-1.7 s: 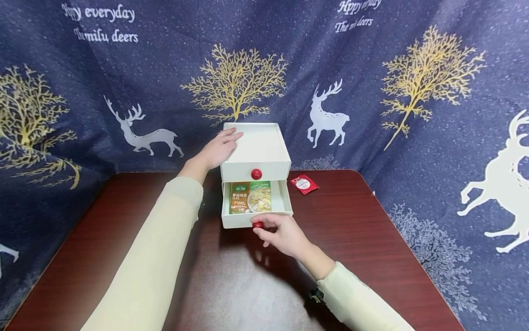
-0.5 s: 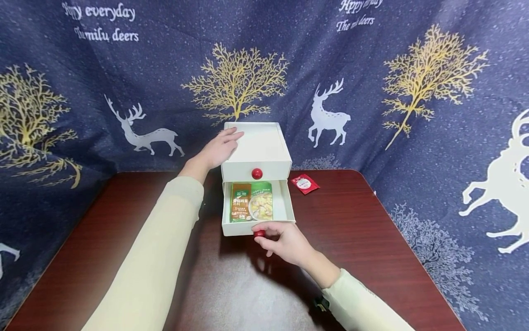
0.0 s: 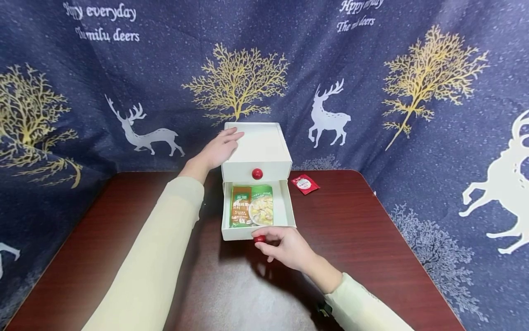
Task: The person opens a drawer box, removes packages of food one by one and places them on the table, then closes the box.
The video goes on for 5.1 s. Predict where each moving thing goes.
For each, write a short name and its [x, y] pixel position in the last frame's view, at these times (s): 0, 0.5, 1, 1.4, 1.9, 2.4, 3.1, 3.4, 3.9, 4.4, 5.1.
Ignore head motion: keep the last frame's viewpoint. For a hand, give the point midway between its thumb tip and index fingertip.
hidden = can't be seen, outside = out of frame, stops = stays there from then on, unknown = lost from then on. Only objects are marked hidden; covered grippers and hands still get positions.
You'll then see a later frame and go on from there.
green and orange food packet: [252, 206] [252, 206] [252, 206] [252, 206] [244, 209] [244, 212] [254, 200] [281, 174] [331, 158] [344, 184] [336, 186]
right hand: [252, 243] [253, 248] [254, 237] [253, 210] [254, 206] [258, 201] [269, 193] [297, 168] [349, 155] [352, 183] [336, 195]

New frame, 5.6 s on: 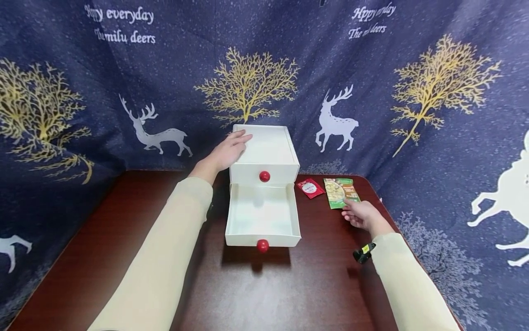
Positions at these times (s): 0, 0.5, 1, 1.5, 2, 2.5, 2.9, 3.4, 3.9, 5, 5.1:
white middle drawer with red knob: [263, 221] [263, 221] [263, 221] [263, 221] [263, 221] [266, 220] [266, 216] [264, 210] [263, 204] [263, 194] [263, 193]
right hand: [342, 206] [317, 200] [295, 207] [267, 246] [259, 255] [262, 248] [262, 238] [259, 228] [258, 217] [257, 197] [257, 196]

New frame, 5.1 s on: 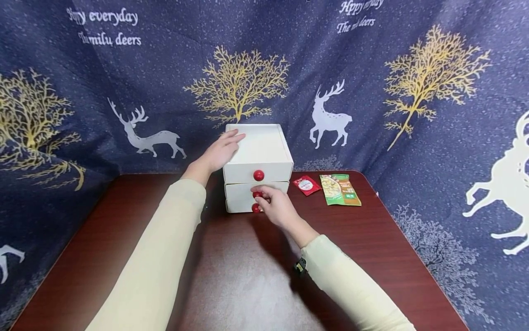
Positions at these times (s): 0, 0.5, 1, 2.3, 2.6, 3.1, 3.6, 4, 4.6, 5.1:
white bottom drawer with red knob: [253, 207] [253, 207] [253, 207] [254, 206] [254, 207] [255, 210] [256, 215] [256, 218] [256, 220] [256, 225]
right hand: [252, 195] [252, 194] [253, 209] [251, 210] [251, 212] [251, 216] [251, 224] [251, 229] [251, 231] [251, 239]

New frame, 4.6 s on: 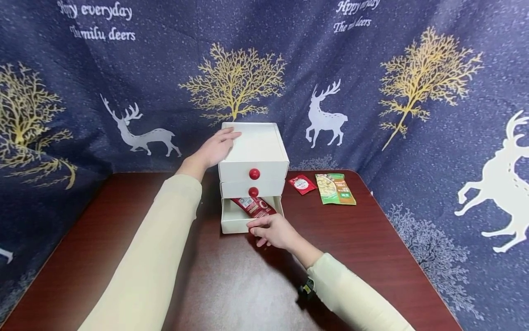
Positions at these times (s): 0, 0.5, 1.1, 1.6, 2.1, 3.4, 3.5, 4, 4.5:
white bottom drawer with red knob: [252, 219] [252, 224] [254, 229] [254, 233] stops
red spouted sauce pouch: [255, 207] [255, 207] [255, 207] [255, 207] [255, 207] [255, 207] [255, 207] [252, 221] [253, 220]
right hand: [247, 231] [247, 239] [248, 248] [249, 254] [249, 257] [258, 225] [259, 224] [252, 228] [253, 230]

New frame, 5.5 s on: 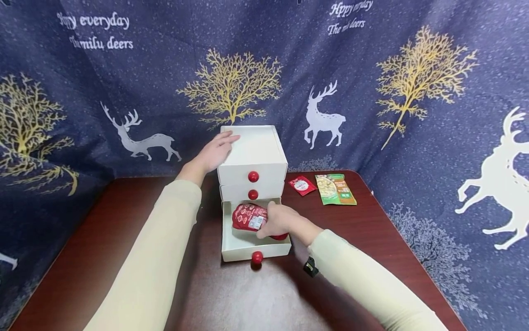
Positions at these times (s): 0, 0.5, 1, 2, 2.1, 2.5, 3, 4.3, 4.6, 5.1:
white bottom drawer with red knob: [255, 237] [255, 237] [255, 237] [255, 237] [255, 237] [255, 237] [255, 234] [253, 226] [253, 223] [252, 222]
red spouted sauce pouch: [259, 221] [285, 219] [315, 215] [307, 213] [315, 219] stops
right hand: [263, 226] [291, 227] [317, 223] [302, 213] [292, 218] [260, 255] [254, 263] [252, 245] [251, 239] [250, 236]

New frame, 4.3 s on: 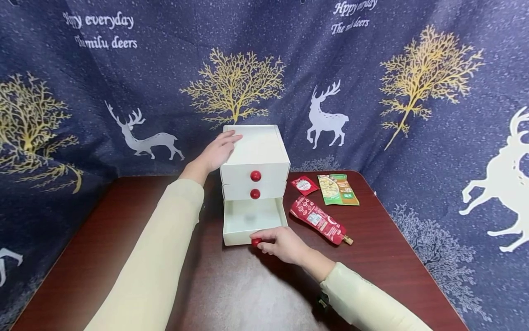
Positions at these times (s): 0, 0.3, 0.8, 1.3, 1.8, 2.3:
white bottom drawer with red knob: [255, 225] [255, 223] [254, 221] [255, 216] [253, 211] [253, 207]
right hand: [254, 244] [253, 239] [251, 235] [251, 226] [250, 216] [251, 211]

